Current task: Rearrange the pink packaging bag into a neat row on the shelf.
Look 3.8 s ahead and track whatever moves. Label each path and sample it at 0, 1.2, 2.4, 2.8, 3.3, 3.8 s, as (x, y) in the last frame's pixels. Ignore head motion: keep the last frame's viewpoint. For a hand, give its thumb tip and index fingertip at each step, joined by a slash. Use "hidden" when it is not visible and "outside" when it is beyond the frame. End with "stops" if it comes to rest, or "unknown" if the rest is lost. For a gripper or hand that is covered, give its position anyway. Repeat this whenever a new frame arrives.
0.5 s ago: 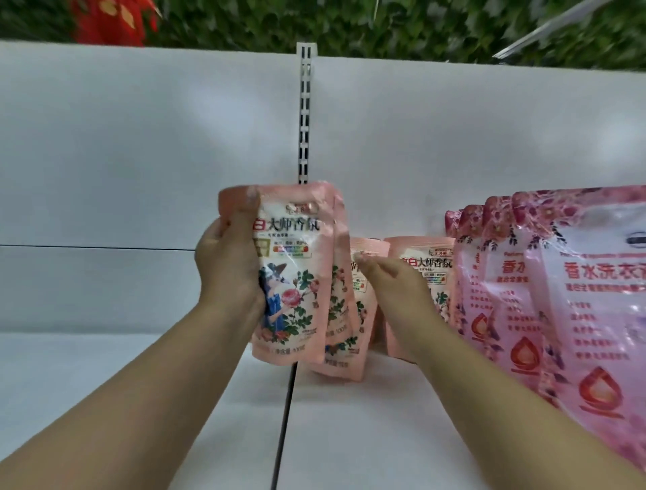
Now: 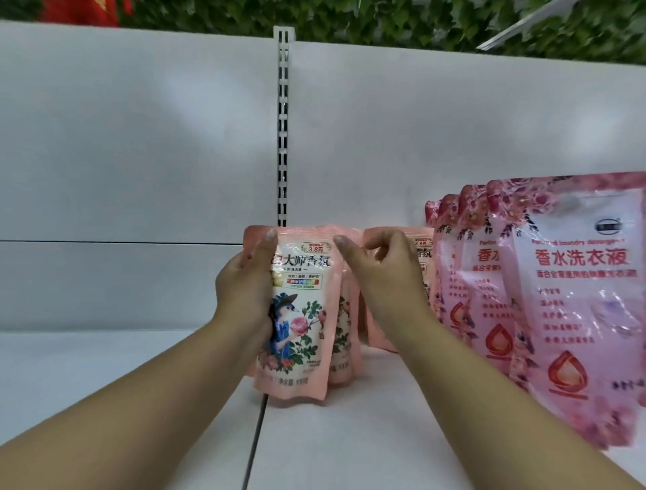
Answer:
small peach-pink floral detergent pouch: (296, 311) (395, 306) (411, 299) (409, 297) stops
small peach-pink floral detergent pouch: (341, 311) (317, 304) stops
left hand: (281, 225)/(287, 243) (328, 333)/(327, 307) (305, 351)/(311, 338) (304, 352)/(304, 337) (312, 351)/(305, 338) (319, 341)/(298, 331)
right hand: (334, 233)/(354, 244) (366, 332)/(444, 290) (398, 284)/(458, 294) (387, 294)/(447, 299) (401, 321)/(433, 321) (383, 332)/(420, 320)

